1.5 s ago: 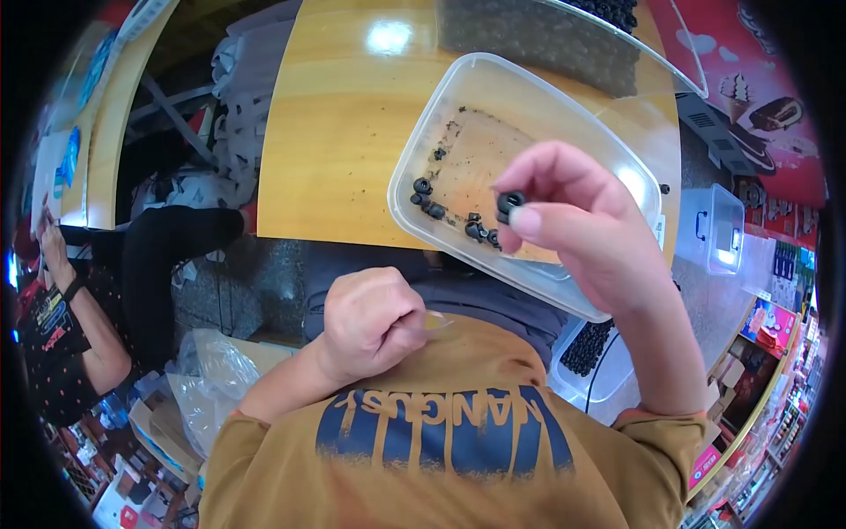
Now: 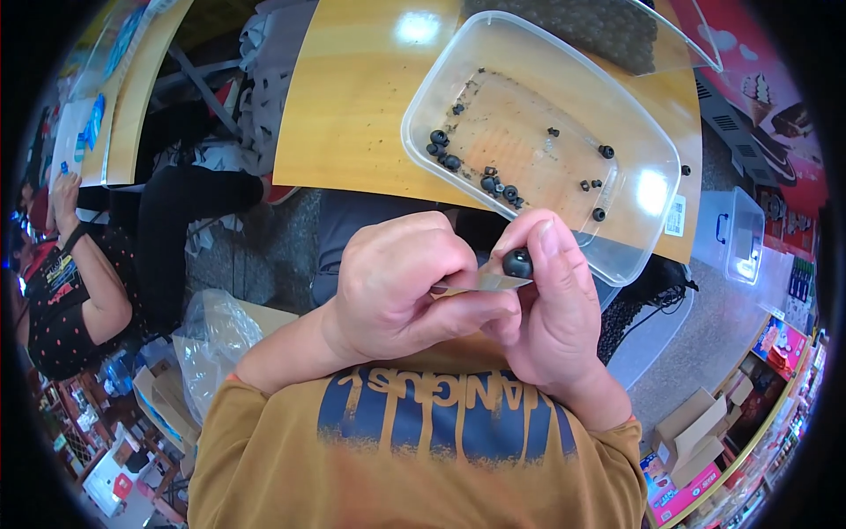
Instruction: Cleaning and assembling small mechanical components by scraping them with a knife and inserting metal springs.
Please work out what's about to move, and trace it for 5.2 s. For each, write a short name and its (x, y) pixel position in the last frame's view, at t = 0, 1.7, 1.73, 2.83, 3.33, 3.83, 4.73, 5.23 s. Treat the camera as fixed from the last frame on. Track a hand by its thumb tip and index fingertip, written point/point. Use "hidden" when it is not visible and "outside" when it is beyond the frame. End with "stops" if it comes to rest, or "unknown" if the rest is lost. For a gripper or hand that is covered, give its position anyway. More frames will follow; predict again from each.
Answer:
small metal knife blade: (486, 282) (501, 305) (501, 308) (475, 316) (488, 309) (470, 298) (420, 278) (447, 262)
round black plastic cap: (518, 263) (489, 280) (488, 282) (478, 295) (475, 286) (469, 282) hidden hidden
left hand: (501, 312)/(457, 280) (478, 299)/(451, 291) (477, 300)/(451, 291) (480, 316)/(435, 300) (478, 308)/(435, 297) (482, 311)/(431, 290) (430, 274)/(404, 275) (449, 258)/(428, 261)
right hand: (553, 221)/(509, 245) (516, 238)/(501, 267) (513, 239)/(499, 268) (496, 244)/(481, 276) (495, 239)/(482, 268) (488, 236)/(476, 268) unknown

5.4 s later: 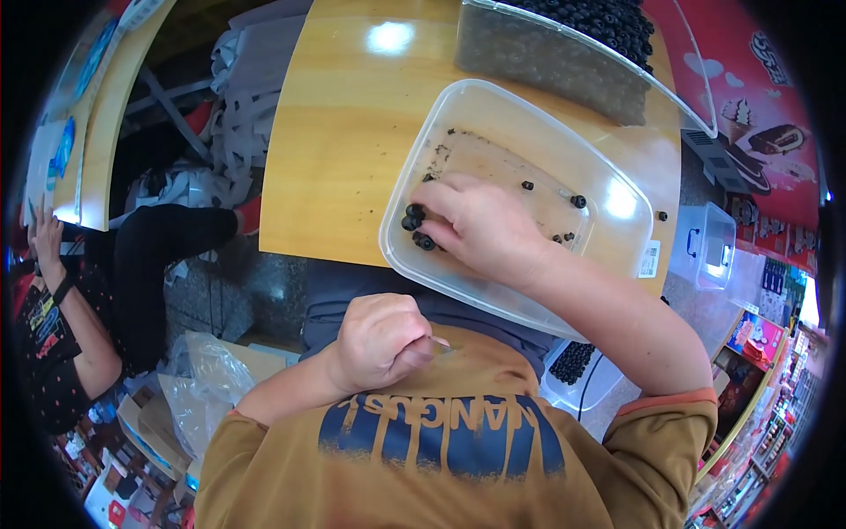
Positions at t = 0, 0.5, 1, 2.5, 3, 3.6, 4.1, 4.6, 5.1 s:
small metal knife blade: (439, 341) (432, 346) (427, 341) (497, 370) (490, 369) (506, 376) (476, 373) (490, 372) (483, 371)
round black plastic cap: (415, 212) (424, 224) (433, 237) (521, 393) (517, 389) (518, 390) (514, 384) (500, 389) (488, 381)
left hand: (443, 341)/(423, 342) (431, 346)/(413, 343) (427, 338)/(406, 341) (507, 401)/(482, 372) (508, 403)/(482, 366) (510, 396)/(493, 380) (500, 406)/(457, 383) (507, 404)/(461, 378) (488, 380)/(448, 373)
right hand: (435, 222)/(428, 202) (435, 234)/(425, 224) (454, 238)/(446, 225) (532, 382)/(496, 356) (529, 376)/(492, 355) (534, 381)/(500, 357) (540, 363)/(501, 353) (528, 362)/(498, 360) (513, 351)/(488, 358)

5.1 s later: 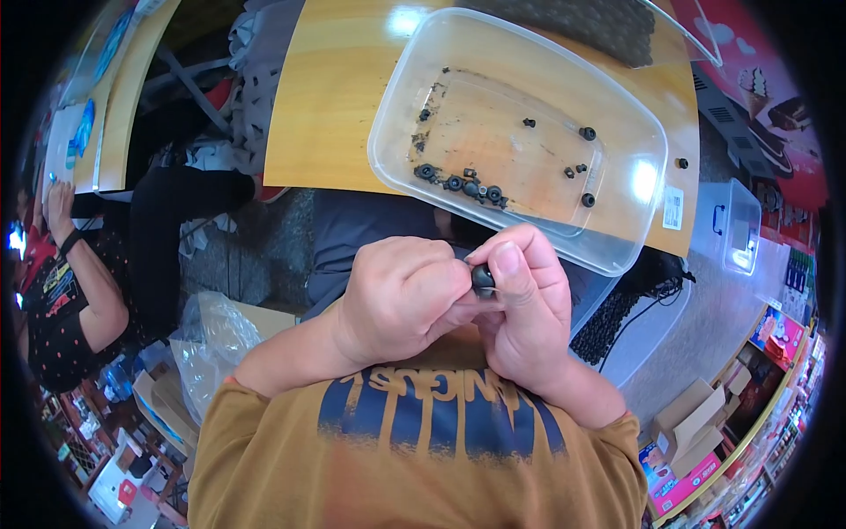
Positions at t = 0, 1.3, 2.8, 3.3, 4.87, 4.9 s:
small metal knife blade: (485, 291) (421, 291) (405, 269) (470, 283) (463, 300) (463, 299)
round black plastic cap: (426, 171) (426, 171) (499, 221) (497, 287) (478, 286) (478, 285)
left hand: (491, 303)/(444, 291) (420, 282)/(398, 287) (427, 271)/(410, 267) (494, 316)/(463, 300) (496, 335)/(433, 298) (495, 331)/(433, 299)

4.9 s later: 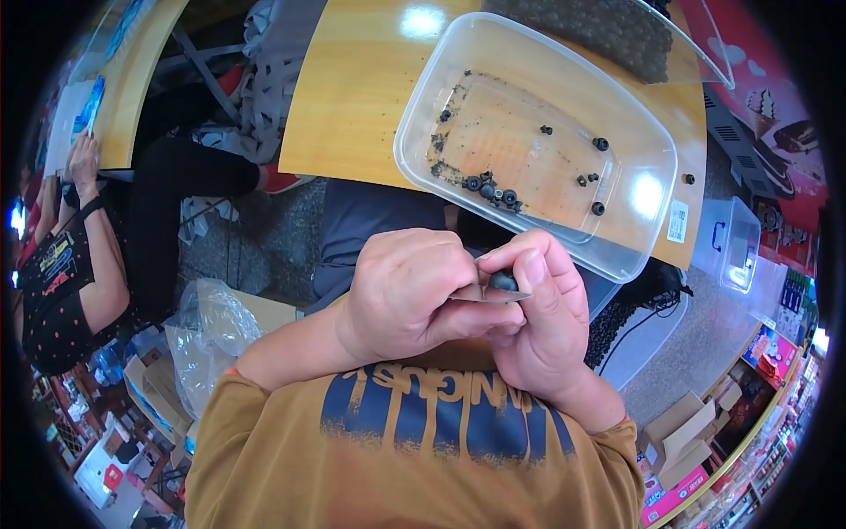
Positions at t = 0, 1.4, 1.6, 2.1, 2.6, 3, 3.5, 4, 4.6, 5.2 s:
small metal knife blade: (486, 295) (472, 268) (466, 256) (409, 218) (392, 176) (391, 184) (407, 201) (502, 247) (522, 266) (501, 266)
round black plastic cap: (488, 192) (488, 192) (488, 192) (488, 192) (489, 174) (490, 159) (587, 183) (575, 243) (537, 257) (521, 250)
left hand: (516, 327)/(457, 293) (480, 284)/(454, 283) (468, 265)/(464, 268) (415, 222)/(419, 250) (398, 180)/(403, 218) (400, 192)/(404, 226) (420, 209)/(415, 238) (492, 257)/(493, 255) (540, 300)/(490, 273) (525, 288)/(468, 272)

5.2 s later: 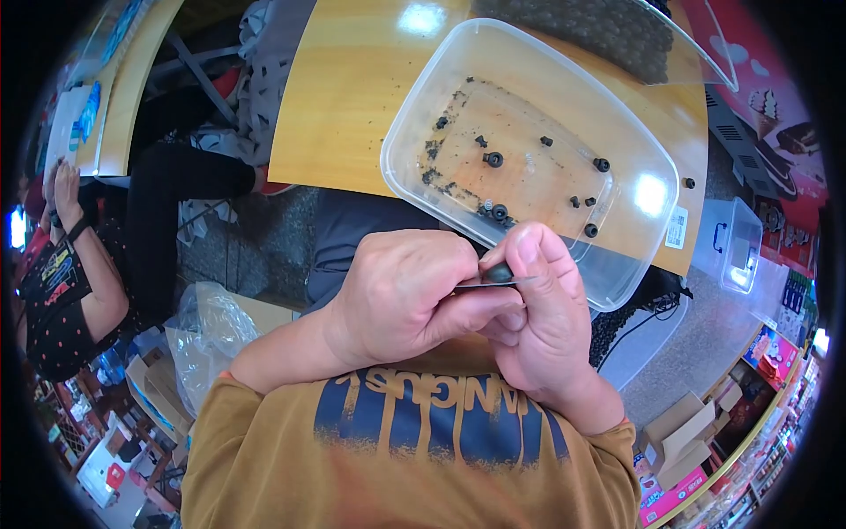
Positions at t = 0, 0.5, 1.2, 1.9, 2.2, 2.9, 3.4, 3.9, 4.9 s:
small metal knife blade: (484, 284) (482, 306) (477, 311) (483, 305) (473, 311) (457, 314) (467, 311) (458, 334) (461, 298)
round black plastic cap: (498, 274) (487, 289) (482, 302) (476, 291) (475, 301) (458, 299) (458, 293) (455, 305) (454, 286)
left hand: (508, 307)/(449, 290) (498, 313)/(449, 307) (496, 341)/(435, 309) (493, 327)/(438, 299) (493, 326)/(437, 314) (480, 339)/(419, 312) (471, 319)/(428, 306) (451, 321)/(421, 316) (475, 330)/(430, 293)
right hand: (531, 223)/(500, 257) (517, 246)/(503, 276) (501, 251)/(488, 278) (502, 247)/(488, 271) (505, 249)/(488, 273) (493, 250)/(472, 274) (490, 246)/(473, 269) (485, 248)/(470, 276) (485, 245)/(468, 268)

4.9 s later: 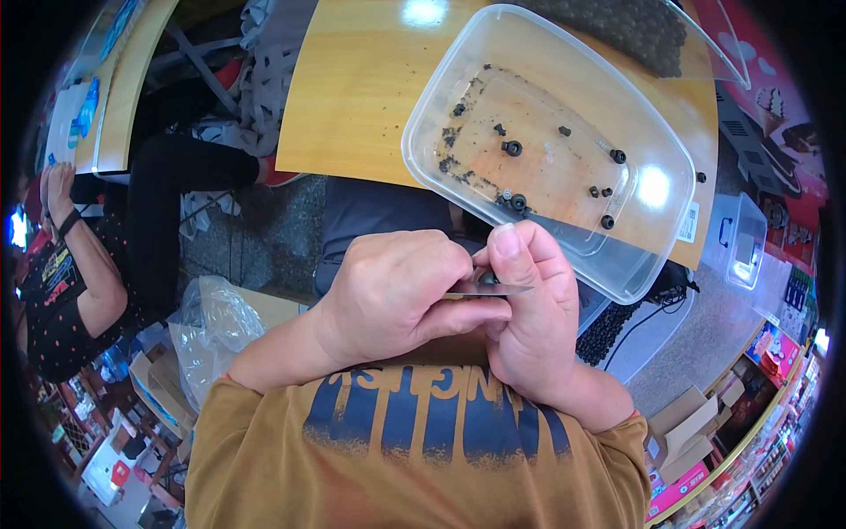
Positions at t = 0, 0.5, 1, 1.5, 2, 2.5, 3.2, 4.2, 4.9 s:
small metal knife blade: (486, 290) (491, 307) (422, 235) (443, 212) (425, 209) (522, 248) (530, 287) (510, 323) (472, 264)
round black plastic cap: (513, 148) (513, 148) (513, 148) (532, 154) (563, 163) (569, 257) (544, 278) (517, 292) (513, 287)
left hand: (500, 323)/(454, 285) (483, 311)/(444, 297) (419, 251)/(419, 245) (432, 227)/(434, 232) (421, 225)/(428, 226) (533, 276)/(514, 248) (545, 310)/(501, 278) (483, 308)/(464, 304) (480, 282)/(467, 293)

